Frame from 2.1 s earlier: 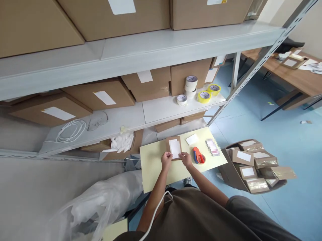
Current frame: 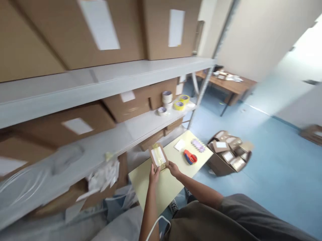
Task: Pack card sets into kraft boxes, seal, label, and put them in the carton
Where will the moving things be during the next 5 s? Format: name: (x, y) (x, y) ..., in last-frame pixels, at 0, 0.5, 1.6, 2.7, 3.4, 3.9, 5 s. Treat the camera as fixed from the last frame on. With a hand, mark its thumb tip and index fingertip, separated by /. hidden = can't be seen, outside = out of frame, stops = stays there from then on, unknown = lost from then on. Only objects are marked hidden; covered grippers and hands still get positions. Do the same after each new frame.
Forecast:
small kraft box: (158, 157) (200, 137) hidden (238, 181) (238, 181) (238, 181) hidden
white shipping label: (158, 157) (203, 136) hidden hidden hidden hidden hidden
orange and blue tape dispenser: (190, 157) (190, 157) (190, 157) (190, 157) (192, 155) (190, 159) (168, 145)
left hand: (161, 165)/(154, 161) (206, 145)/(201, 137) (239, 138)/(237, 133) (183, 142)/(179, 138) (180, 158)/(176, 155) (188, 170)/(185, 166) (159, 147)/(160, 147)
right hand: (166, 164)/(165, 163) (208, 148)/(209, 143) (253, 145)/(253, 144) (194, 139)/(192, 134) (194, 152)/(192, 150) (192, 164)/(192, 161) (175, 151)/(176, 146)

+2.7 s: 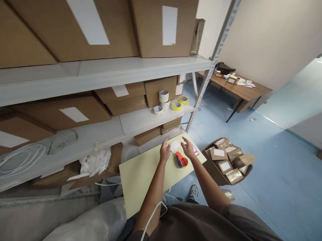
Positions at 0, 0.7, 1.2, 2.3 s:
orange and blue tape dispenser: (181, 160) (181, 158) (181, 161) (152, 145)
left hand: (170, 143)/(168, 139) (167, 159)/(164, 155) (174, 172)/(172, 168) (137, 145)/(140, 146)
right hand: (182, 143)/(182, 137) (183, 155)/(182, 153) (180, 166)/(182, 164) (155, 152)/(158, 147)

